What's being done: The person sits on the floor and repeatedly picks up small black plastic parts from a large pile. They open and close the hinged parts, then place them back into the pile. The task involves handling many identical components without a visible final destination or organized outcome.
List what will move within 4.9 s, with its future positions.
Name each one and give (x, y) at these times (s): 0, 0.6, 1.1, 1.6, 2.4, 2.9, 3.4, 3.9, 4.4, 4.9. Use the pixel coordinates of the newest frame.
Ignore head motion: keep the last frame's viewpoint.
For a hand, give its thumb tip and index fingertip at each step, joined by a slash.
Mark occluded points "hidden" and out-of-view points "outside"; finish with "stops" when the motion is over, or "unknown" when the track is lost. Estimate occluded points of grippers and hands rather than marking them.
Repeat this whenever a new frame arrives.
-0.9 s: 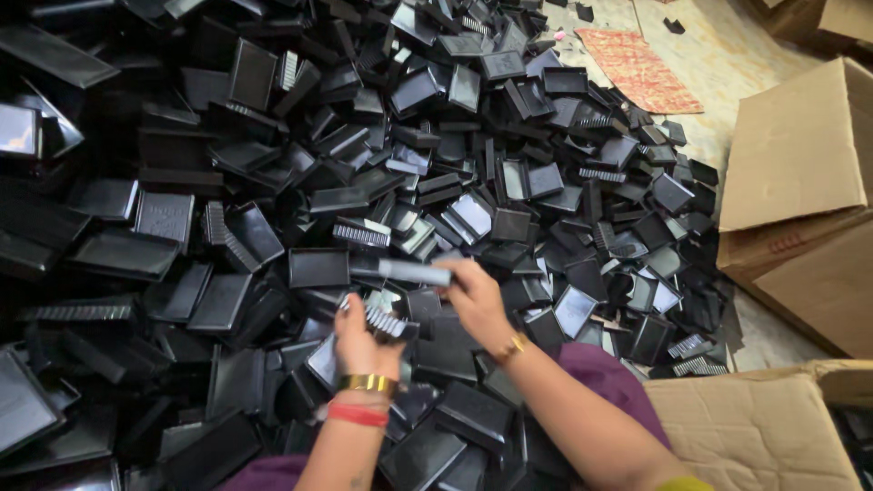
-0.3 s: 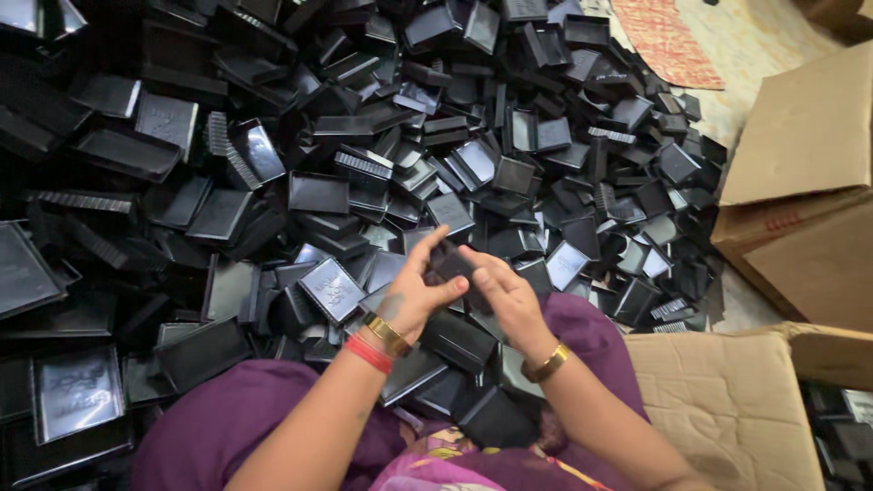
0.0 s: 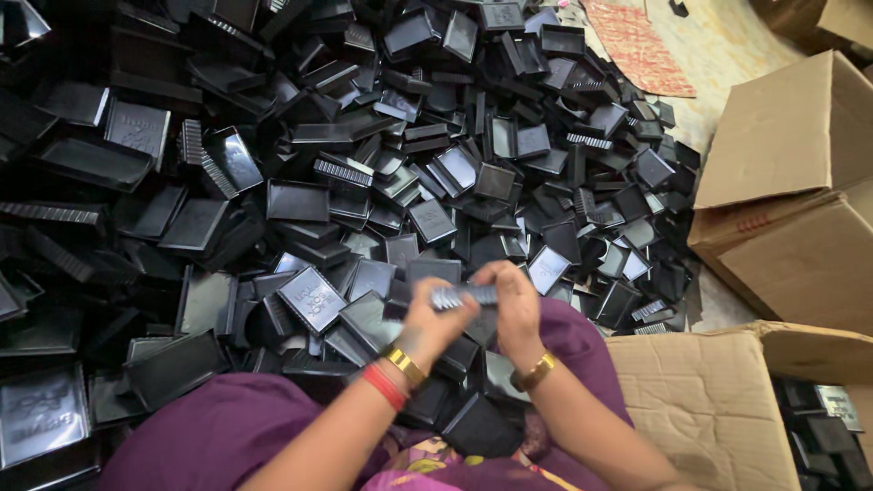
black ribbed plastic case half: hidden (433, 277) (456, 295) (399, 205) (403, 236) (466, 277) hidden hidden hidden hidden
glossy black plastic case lid: (457, 168) (457, 168) (456, 168) (458, 281) (460, 251) (469, 287) hidden hidden hidden hidden
black plastic case lid: hidden hidden hidden hidden (427, 220) (427, 220) (435, 219) (412, 264) (384, 263) (420, 253)
black ribbed plastic case half: (344, 170) (344, 170) (344, 170) (344, 170) (344, 170) (344, 170) (344, 170) (344, 170) (354, 178) (431, 262)
left hand: (466, 297)/(438, 276) (445, 299)/(416, 237) (430, 287)/(430, 282) (377, 232)/(368, 176) (394, 227)/(374, 191) (484, 293)/(462, 275) (475, 339)/(472, 319) (397, 245)/(388, 234) (399, 231)/(398, 228) (430, 244)/(408, 238)
right hand: (509, 274)/(483, 276) (465, 225)/(472, 224) (450, 187)/(459, 165) (476, 263)/(467, 248) (476, 275)/(464, 249) (513, 251)/(493, 248) (433, 233)/(456, 203) (433, 254)/(426, 259) (393, 205)/(389, 176) (448, 262)/(439, 255)

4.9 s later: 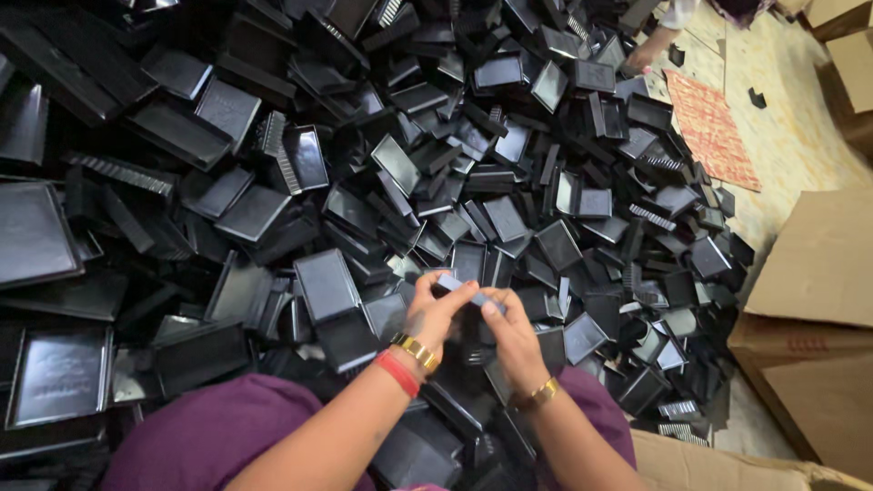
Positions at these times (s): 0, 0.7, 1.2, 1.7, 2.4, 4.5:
black plastic case lid: hidden (344, 233) (459, 301) (476, 329) (453, 305) (446, 351)
black ribbed plastic case half: hidden (377, 209) (491, 310) (501, 316) (468, 310) (455, 357)
left hand: (472, 284)/(449, 270) (314, 203)/(317, 194) (460, 281)/(471, 256) (469, 320)/(458, 281) (460, 298)/(436, 276) (478, 396)/(475, 344)
right hand: (486, 306)/(477, 296) (405, 207)/(397, 181) (504, 312)/(499, 279) (496, 324)/(490, 300) (459, 353)/(477, 304) outside

